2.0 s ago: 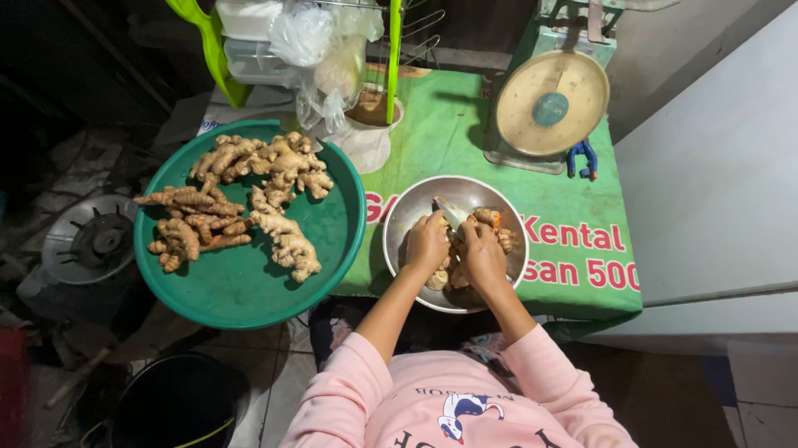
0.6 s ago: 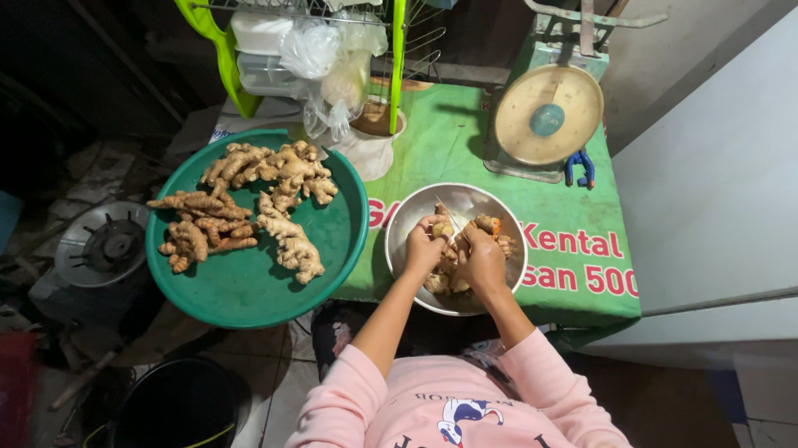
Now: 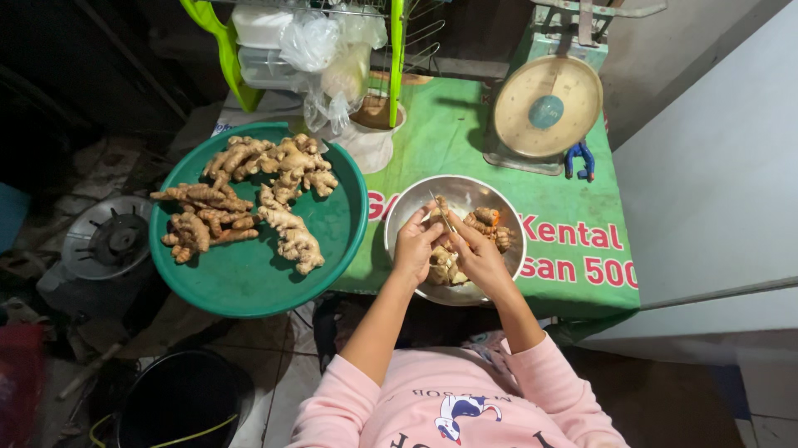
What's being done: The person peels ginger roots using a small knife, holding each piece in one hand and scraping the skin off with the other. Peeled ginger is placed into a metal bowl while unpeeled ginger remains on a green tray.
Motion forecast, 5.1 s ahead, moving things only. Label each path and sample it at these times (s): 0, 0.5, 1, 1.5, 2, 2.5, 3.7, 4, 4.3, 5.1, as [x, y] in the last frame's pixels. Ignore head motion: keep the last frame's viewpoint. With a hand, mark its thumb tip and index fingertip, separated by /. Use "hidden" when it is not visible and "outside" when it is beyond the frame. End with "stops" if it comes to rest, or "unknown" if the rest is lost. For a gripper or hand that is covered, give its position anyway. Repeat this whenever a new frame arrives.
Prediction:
small metal knife: [455, 234] [458, 239] [454, 235] [468, 236] [457, 236] [462, 243] [468, 246] [462, 234] [427, 230] [339, 218]
large pale knobbly ginger root: [292, 234] [292, 234] [292, 234] [292, 234] [292, 234] [292, 234] [292, 234] [292, 234] [292, 234] [284, 220]
left hand: [440, 225]/[436, 204] [436, 221]/[437, 200] [438, 215]/[440, 198] [431, 207]/[439, 191] [438, 221]/[440, 195] [434, 235]/[445, 200] [443, 227]/[450, 206] [448, 221]/[448, 203] [448, 225]/[447, 204] [294, 222]/[287, 224]
right hand: [453, 238]/[449, 215] [453, 244]/[448, 217] [451, 239]/[447, 218] [475, 227]/[463, 209] [455, 244]/[461, 210] [454, 250]/[453, 214] [461, 249]/[460, 211] [455, 242]/[458, 209] [455, 243]/[456, 209] [312, 225]/[325, 223]

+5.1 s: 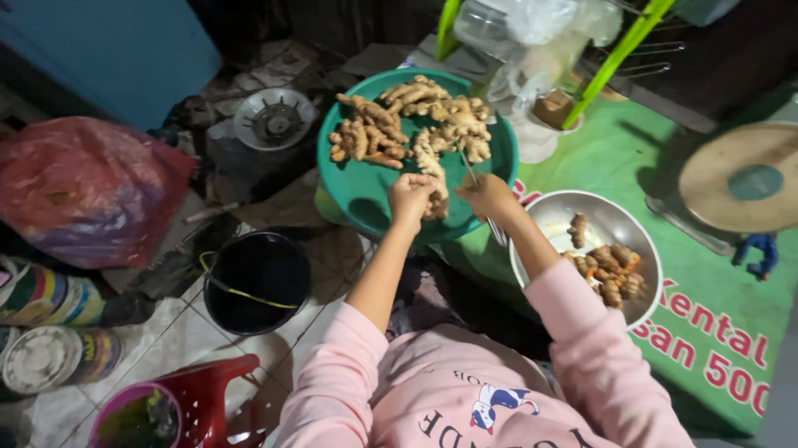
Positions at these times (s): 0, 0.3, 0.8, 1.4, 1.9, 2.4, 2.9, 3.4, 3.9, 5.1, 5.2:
small metal knife: [481, 195] [456, 188] [433, 164] [429, 171] [447, 170] [484, 193] [589, 240] [646, 297] [642, 311] [612, 286] [609, 286]
large pale knobbly ginger root: [430, 174] [427, 178] [404, 170] [394, 168] [419, 172] [419, 170] [426, 175] stops
small ginger piece: hidden hidden hidden hidden hidden hidden [554, 217] [607, 256] [616, 246] [600, 257] [600, 256]
left hand: [437, 180]/[428, 180] [424, 179]/[409, 174] [408, 174]/[404, 173] [391, 174]/[390, 173] [417, 178]/[413, 168] [429, 162]/[429, 174] [557, 218]/[560, 209] [603, 248]/[598, 240] [603, 249]/[608, 240] [591, 257]/[598, 246] [591, 256]/[596, 246]
right hand: [454, 190]/[465, 194] [429, 181]/[442, 182] [409, 163]/[415, 167] [401, 166]/[407, 164] [424, 163]/[428, 173] [457, 188]/[465, 193] [587, 223]/[579, 207] [652, 284]/[648, 262] [645, 286]/[658, 255] [603, 284]/[623, 253] [600, 285]/[621, 254]

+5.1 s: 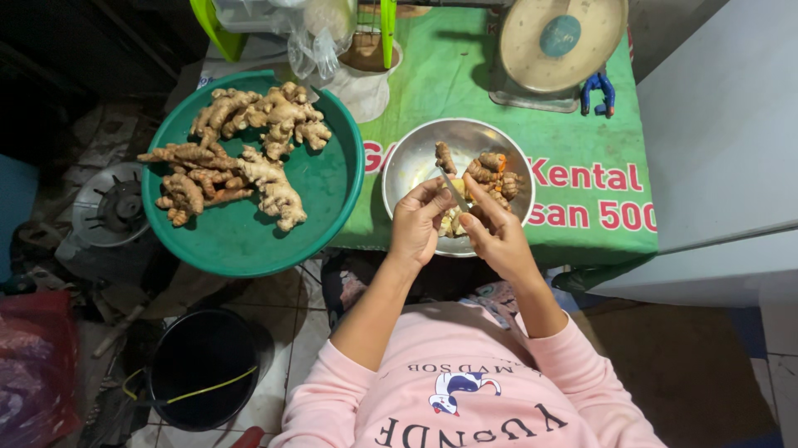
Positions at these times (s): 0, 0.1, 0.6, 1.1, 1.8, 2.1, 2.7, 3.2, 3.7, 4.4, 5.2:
small metal knife: [470, 214] [469, 214] [481, 230] [461, 198] [452, 211] [453, 208] [464, 217] [481, 216] [473, 211] [463, 210] [458, 206]
small ginger piece: [454, 189] [453, 188] [447, 181] [430, 170] [434, 173] [432, 176] [437, 182] [438, 180] [439, 175] [436, 184] [435, 188]
left hand: [446, 194]/[448, 180] [445, 193]/[446, 181] [438, 185]/[436, 177] [424, 178]/[424, 156] [426, 181]/[420, 168] [429, 179]/[420, 166] [438, 186]/[428, 174] [426, 183]/[422, 169] [432, 183]/[431, 164] [440, 189]/[435, 173] [439, 191]/[432, 170]
right hand: [461, 217]/[466, 178] [461, 218]/[466, 179] [469, 208]/[472, 170] [457, 181]/[452, 153] [444, 210]/[449, 170] [448, 209]/[446, 173] [456, 198]/[450, 185] [486, 185]/[463, 171] [463, 199]/[469, 171] [450, 203]/[455, 175] [452, 197]/[451, 177]

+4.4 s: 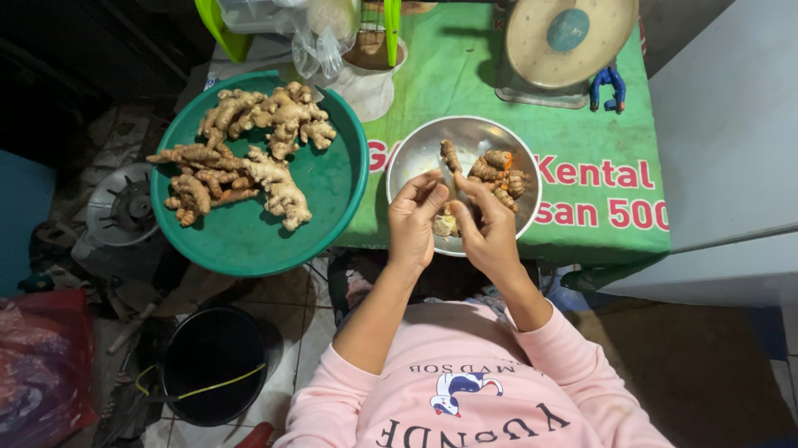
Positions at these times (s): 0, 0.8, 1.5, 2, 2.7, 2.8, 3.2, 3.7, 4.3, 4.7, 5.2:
small ginger piece: [440, 185] [439, 189] [439, 182] [441, 180] [435, 181] [434, 183] [437, 184] [435, 176] [425, 173] [424, 173] [431, 173]
left hand: [444, 191]/[439, 174] [443, 193]/[436, 171] [439, 197]/[430, 170] [439, 195]/[434, 171] [435, 196]/[428, 171] [437, 195]/[428, 171] [437, 198]/[429, 170] [433, 190]/[430, 163] stops
right hand: [454, 204]/[459, 176] [455, 199]/[454, 179] [479, 188]/[464, 193] [453, 213]/[452, 183] [448, 212]/[447, 184] [448, 210]/[446, 185] [449, 212]/[447, 186] [462, 196]/[450, 180] [444, 213]/[434, 181] [445, 208]/[437, 183] [448, 212]/[442, 179]

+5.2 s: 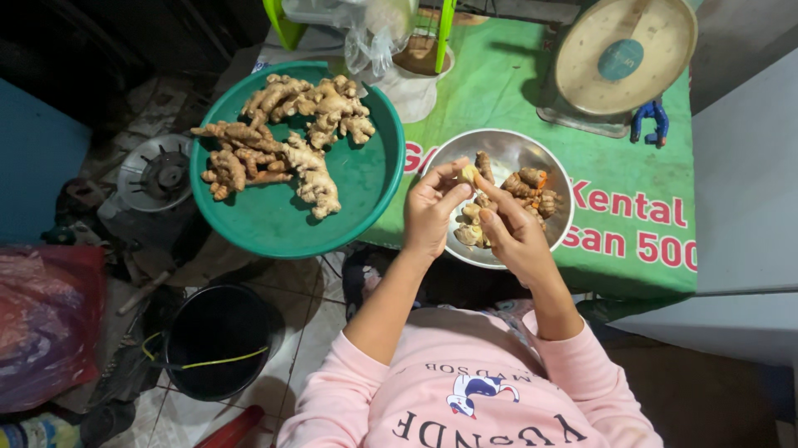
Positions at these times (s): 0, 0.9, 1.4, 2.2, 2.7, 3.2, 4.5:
small metal knife: [493, 219] [511, 217] [510, 216] [497, 222] [498, 224] [510, 222] [489, 226]
left hand: [468, 189]/[466, 162] [456, 185]/[458, 171] [455, 187]/[455, 167] [457, 188]/[454, 160] [456, 185]/[452, 169] [451, 184]/[452, 160] [458, 192]/[449, 184]
right hand: [482, 214]/[479, 181] [518, 189]/[503, 183] [515, 192]/[509, 177] [488, 230]/[478, 200] [488, 233]/[481, 202] [505, 224]/[498, 191] [472, 220]/[470, 187]

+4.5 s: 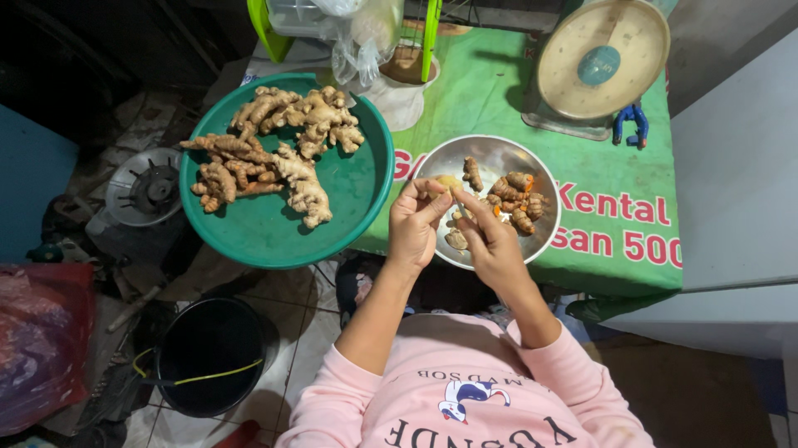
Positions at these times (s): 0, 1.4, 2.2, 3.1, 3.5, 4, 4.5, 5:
small metal knife: [478, 229] [499, 249] [481, 233] [511, 222] [485, 227] [471, 217] [480, 233] [479, 232]
right hand: [461, 224]/[458, 192] [484, 208]/[487, 198] [464, 227]/[464, 192] [496, 203]/[493, 214] [481, 214]/[479, 182] [469, 221]/[469, 190] [475, 223]/[471, 193] [476, 220]/[470, 192]

